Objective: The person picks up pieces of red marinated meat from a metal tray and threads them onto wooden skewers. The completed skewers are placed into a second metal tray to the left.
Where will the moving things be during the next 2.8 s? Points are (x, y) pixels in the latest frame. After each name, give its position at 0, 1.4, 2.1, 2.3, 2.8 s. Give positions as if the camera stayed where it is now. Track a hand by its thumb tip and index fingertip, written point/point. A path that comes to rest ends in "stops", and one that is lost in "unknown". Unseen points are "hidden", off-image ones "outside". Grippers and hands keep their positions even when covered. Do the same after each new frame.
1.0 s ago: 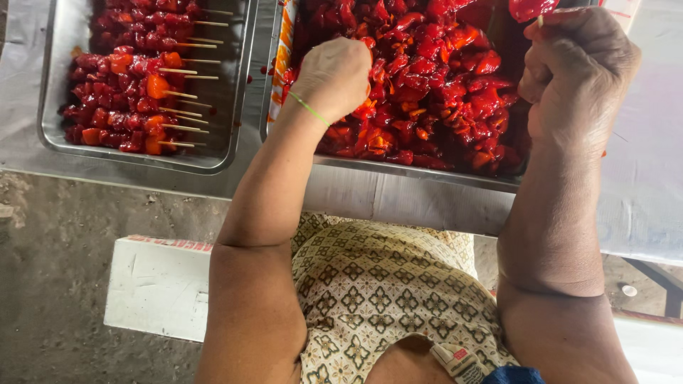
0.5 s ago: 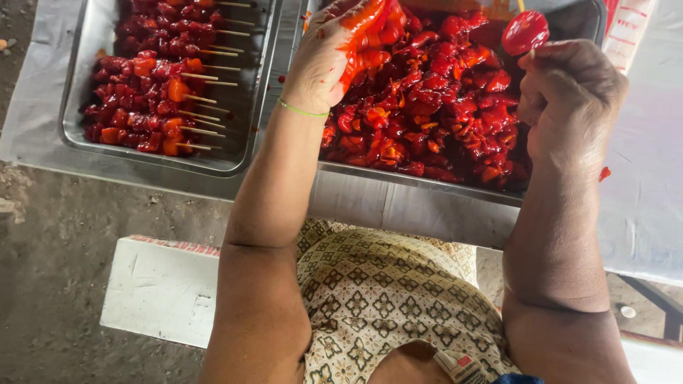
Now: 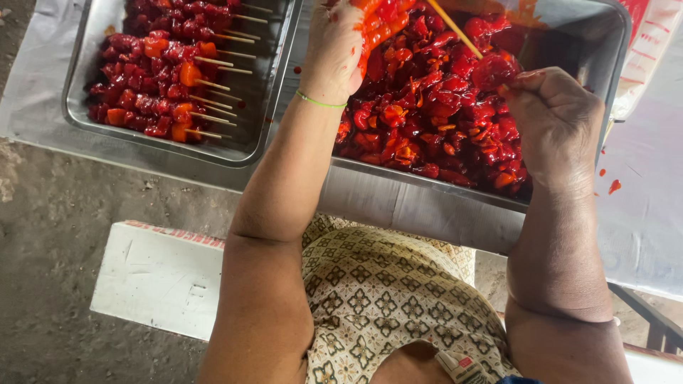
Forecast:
wooden skewer with red meat: (481, 59) (452, 68) (448, 67) (445, 66) (434, 72)
left hand: outside outside (374, 13)/(382, 0) outside outside/(361, 11)
right hand: (516, 96)/(511, 93) (485, 99)/(481, 100) (476, 97)/(476, 98) (474, 103)/(472, 102) (465, 104)/(463, 107)

